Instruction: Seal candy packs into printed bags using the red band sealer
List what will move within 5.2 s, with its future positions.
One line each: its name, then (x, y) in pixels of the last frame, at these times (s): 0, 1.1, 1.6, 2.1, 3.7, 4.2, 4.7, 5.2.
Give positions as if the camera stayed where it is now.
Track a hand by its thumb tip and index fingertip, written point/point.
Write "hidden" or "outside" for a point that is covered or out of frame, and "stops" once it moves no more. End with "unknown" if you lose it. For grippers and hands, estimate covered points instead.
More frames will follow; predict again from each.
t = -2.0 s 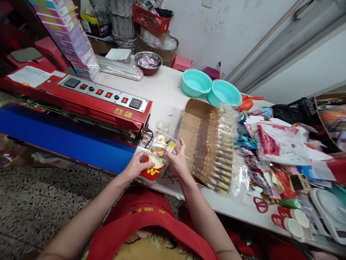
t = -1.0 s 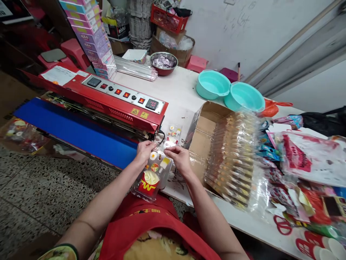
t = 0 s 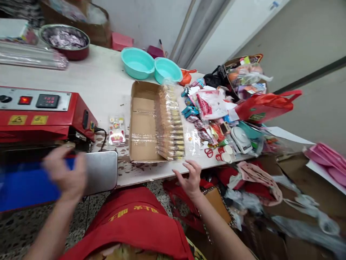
clear bag of fries-shaped candy: hidden (113, 172) (66, 179) hidden hidden hidden hidden hidden
left hand: (92, 154)/(84, 144) (107, 138)/(104, 140) (61, 151)/(54, 152) (111, 156)/(105, 146) (59, 153)/(54, 153) (135, 158)/(139, 147) (173, 159)/(173, 160) (154, 136)/(150, 127)
right hand: (176, 169)/(182, 163) (115, 142)/(121, 139) (73, 139)/(86, 136) (174, 169)/(180, 163) (72, 139)/(87, 136) (172, 166)/(178, 160) (188, 160)/(186, 158) (173, 136)/(174, 138)

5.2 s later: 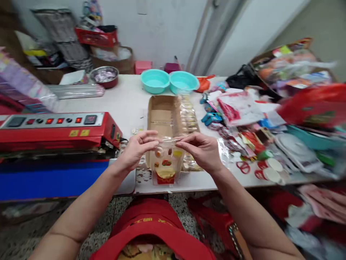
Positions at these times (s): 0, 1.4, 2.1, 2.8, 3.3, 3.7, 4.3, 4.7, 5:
clear bag of fries-shaped candy: hidden hidden hidden (128, 176) (115, 173) (102, 181) (101, 175) (105, 173) (101, 175)
right hand: (178, 144)/(180, 145) (186, 177)/(190, 172) (207, 175)/(211, 173) (132, 148)/(138, 148) (130, 145)/(136, 149) (117, 165)/(120, 162) (117, 164)/(124, 161) (123, 162)/(129, 155) (113, 164)/(113, 161)

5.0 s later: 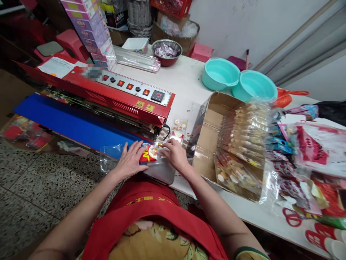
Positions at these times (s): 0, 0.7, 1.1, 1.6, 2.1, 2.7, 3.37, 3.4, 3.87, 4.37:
clear bag of fries-shaped candy: (149, 154) (147, 154) (149, 155) (151, 154) (156, 152) (151, 165) (152, 168) (152, 167) (146, 157) (120, 144)
left hand: (147, 166)/(147, 148) (147, 165)/(148, 148) (147, 166)/(148, 149) (148, 164)/(148, 147) (152, 153)/(156, 150) (168, 144)/(169, 141) (160, 139)/(158, 139) (160, 138)/(157, 138) (149, 136)/(144, 133) (147, 135)/(139, 120)
right hand: (163, 149)/(163, 146) (155, 148)/(156, 149) (163, 150)/(165, 149) (168, 148)/(175, 143) (168, 152)/(176, 144) (166, 152)/(167, 152) (166, 147)/(169, 147) (166, 147)/(169, 146) (161, 130)/(166, 131) (232, 182)/(241, 179)

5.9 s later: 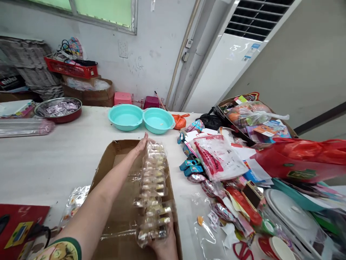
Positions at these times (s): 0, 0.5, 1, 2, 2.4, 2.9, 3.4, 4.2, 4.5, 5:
stack of bagged candy packs: (154, 191) (148, 194) (135, 200) stops

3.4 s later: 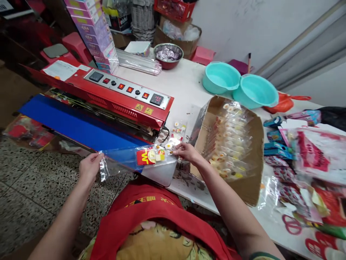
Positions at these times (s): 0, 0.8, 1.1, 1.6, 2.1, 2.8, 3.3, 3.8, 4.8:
clear bag of fries-shaped candy: (151, 156) (147, 153) (145, 156) (154, 154) (153, 155) (152, 152) (152, 146) (134, 145) (84, 142)
left hand: (106, 152)/(102, 152) (147, 167)/(147, 149) (150, 156)/(155, 151) (155, 156)/(154, 154) (154, 150)/(154, 151) (158, 143)/(156, 143) (153, 138)/(150, 137) unknown
right hand: (171, 152)/(177, 148) (169, 157)/(168, 151) (165, 157)/(173, 146) (165, 155)/(171, 144) (163, 155)/(168, 142) (163, 150)/(165, 153) (165, 139)/(170, 138) (180, 150)/(184, 146) (272, 172)/(267, 170)

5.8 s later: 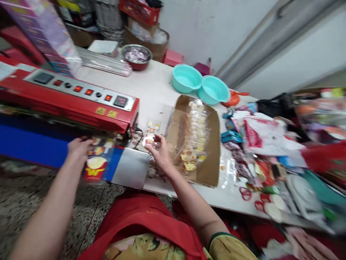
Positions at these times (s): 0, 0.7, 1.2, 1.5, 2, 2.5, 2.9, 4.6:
clear bag of fries-shaped candy: (90, 166) (46, 149) (46, 149) (46, 149) hidden hidden hidden hidden
clear bag of fries-shaped candy: hidden (218, 163) (152, 176) (134, 180) (121, 171) (93, 159) (61, 148) hidden
clear bag of fries-shaped candy: hidden hidden hidden hidden hidden hidden (191, 154) (88, 156)
right hand: (149, 144)/(158, 135) (232, 154)/(232, 154) (168, 151)/(169, 150) (148, 151)/(151, 150) (136, 143)/(140, 141) (161, 143)/(172, 133) (202, 149)/(207, 152) (178, 143)/(188, 135)

